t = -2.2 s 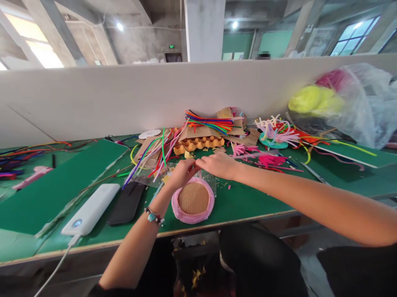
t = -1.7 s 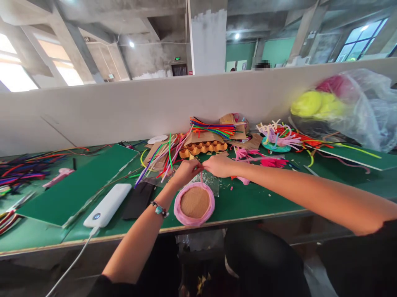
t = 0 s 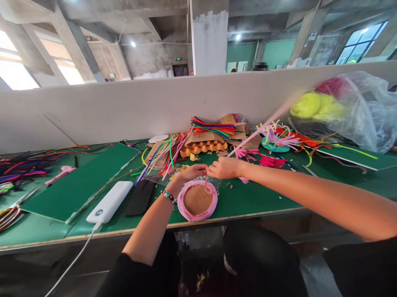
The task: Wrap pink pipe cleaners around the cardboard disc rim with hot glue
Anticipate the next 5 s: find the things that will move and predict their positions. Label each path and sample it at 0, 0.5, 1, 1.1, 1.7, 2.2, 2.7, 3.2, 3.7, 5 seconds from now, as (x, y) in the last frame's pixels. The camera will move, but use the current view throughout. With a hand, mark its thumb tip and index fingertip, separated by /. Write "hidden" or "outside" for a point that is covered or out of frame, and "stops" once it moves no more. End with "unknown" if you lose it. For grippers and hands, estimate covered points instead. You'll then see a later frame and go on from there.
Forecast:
long pink pipe cleaner: (256, 134) (212, 169) (249, 189) (257, 183) (187, 109) (180, 161) (178, 157) (173, 142) (163, 161) (163, 161)
pink hot glue gun: (244, 179) (244, 179) (244, 179) (244, 179) (233, 173) (227, 170) (227, 170) (229, 168) (231, 157) (212, 171)
left hand: (209, 170)/(207, 176) (210, 172)/(208, 175) (208, 170)/(209, 173) (210, 169)/(210, 173) (206, 168)/(204, 171) (197, 175)/(195, 177) (205, 171)/(207, 171) (195, 168)/(197, 168) (185, 174)/(187, 175) (183, 174)/(184, 176)
right hand: (212, 171)/(209, 174) (207, 176)/(207, 172) (209, 174)/(207, 170) (209, 173)/(208, 170) (198, 164)/(195, 168) (230, 170)/(233, 166) (230, 178)/(235, 173) (230, 176)/(236, 174) (232, 168)/(239, 159) (219, 179)/(219, 170)

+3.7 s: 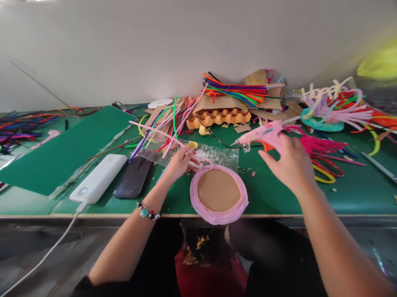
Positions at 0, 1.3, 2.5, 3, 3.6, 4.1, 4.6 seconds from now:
pink hot glue gun: (264, 134) (232, 153) (238, 153) (241, 153) (245, 154) (247, 154) (249, 154)
right hand: (262, 151)/(274, 138) (239, 164)/(240, 151) (248, 162)/(247, 150) (252, 162)/(250, 150) (257, 163)/(252, 149) (260, 164)/(253, 149) (260, 165)/(257, 152)

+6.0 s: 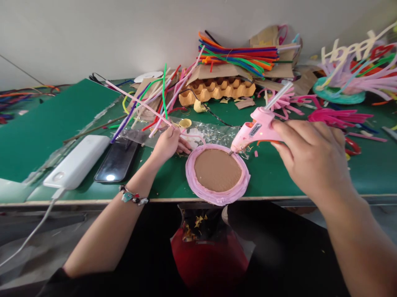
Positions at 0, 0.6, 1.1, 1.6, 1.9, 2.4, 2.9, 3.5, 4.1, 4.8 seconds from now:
pink hot glue gun: (259, 129) (260, 130) (256, 128) (261, 132) (263, 135) (262, 133) (262, 137) (260, 150) (259, 150) (264, 141)
right hand: (270, 141)/(271, 126) (271, 142)/(273, 128) (269, 138)/(268, 125) (279, 144)/(276, 131) (282, 148)/(278, 136) (277, 146)/(278, 133) (280, 150)/(278, 138) (285, 164)/(275, 149) (282, 166)/(275, 150) (279, 154)/(278, 140)

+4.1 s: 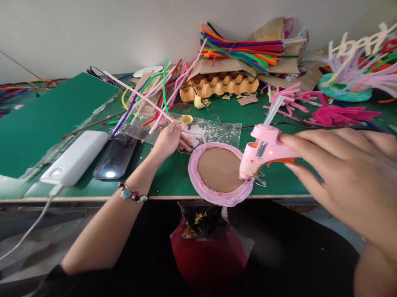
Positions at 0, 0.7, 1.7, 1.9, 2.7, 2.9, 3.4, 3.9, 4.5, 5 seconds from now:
cardboard disc with pink rim: (220, 172) (220, 172) (220, 172) (220, 172) (215, 169) (216, 169) (219, 168) (236, 174) (240, 181) (241, 182)
long pink pipe cleaner: (150, 102) (152, 102) (150, 101) (150, 100) (140, 8) outside outside (340, 82) (310, 158) (306, 159)
pink hot glue gun: (264, 148) (269, 138) (282, 113) (268, 118) (249, 125) stops
left hand: (181, 128)/(182, 131) (181, 127)/(182, 131) (183, 128)/(182, 132) (182, 125)/(183, 130) (205, 130)/(201, 140) (209, 121)/(207, 134) (192, 150)/(198, 144) (201, 176)/(205, 171) (211, 191)/(214, 184) (205, 178)/(212, 176)
right hand: (289, 164)/(280, 147) (286, 152)/(284, 137) (274, 134)/(293, 115) (261, 134)/(274, 121) (209, 149)/(199, 150) (215, 137)/(201, 136) (231, 128)/(225, 129) (247, 135)/(247, 137) (237, 160)/(230, 161) (236, 158)/(230, 163)

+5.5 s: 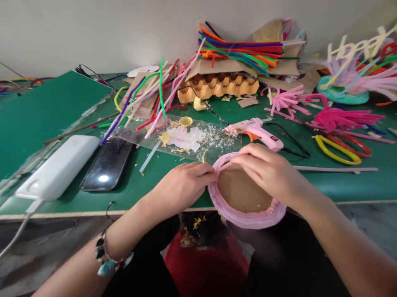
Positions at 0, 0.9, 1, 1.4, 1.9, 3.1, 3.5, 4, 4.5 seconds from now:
long pink pipe cleaner: (319, 169) (320, 170) (319, 169) (312, 164) (311, 161) (292, 146) (297, 149) stops
left hand: (206, 179)/(217, 181) (212, 182)/(207, 181) (210, 179)/(206, 179) (208, 174)/(201, 177) (208, 183)/(213, 183) (214, 184)/(219, 183) (213, 178)/(219, 181) (209, 196)/(222, 196) (213, 200)/(221, 201)
right hand: (241, 163)/(229, 165) (241, 163)/(229, 166) (240, 163)/(229, 167) (234, 154)/(226, 160) (235, 153)/(230, 157) (239, 155)/(230, 158) (240, 159)/(234, 165) stops

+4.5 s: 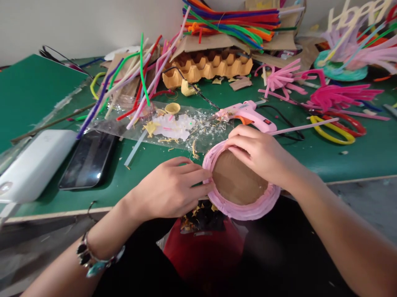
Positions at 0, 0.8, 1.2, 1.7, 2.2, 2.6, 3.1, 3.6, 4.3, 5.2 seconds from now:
long pink pipe cleaner: (288, 130) (297, 133) (323, 119) (308, 116) (309, 124) (303, 149) (300, 150) (300, 151) (304, 138) (302, 134)
left hand: (202, 189)/(212, 189) (202, 168)/(210, 162) (206, 175)/(211, 163) (211, 184)/(216, 177) (213, 185)/(214, 175) stops
right hand: (229, 146)/(225, 154) (230, 144)/(224, 150) (229, 141)/(229, 149) (223, 147)/(224, 153) (230, 145)/(226, 150) (230, 147)/(227, 152) (232, 146)/(225, 153) (231, 145)/(221, 151) (235, 142)/(225, 146) (241, 144)/(235, 152)

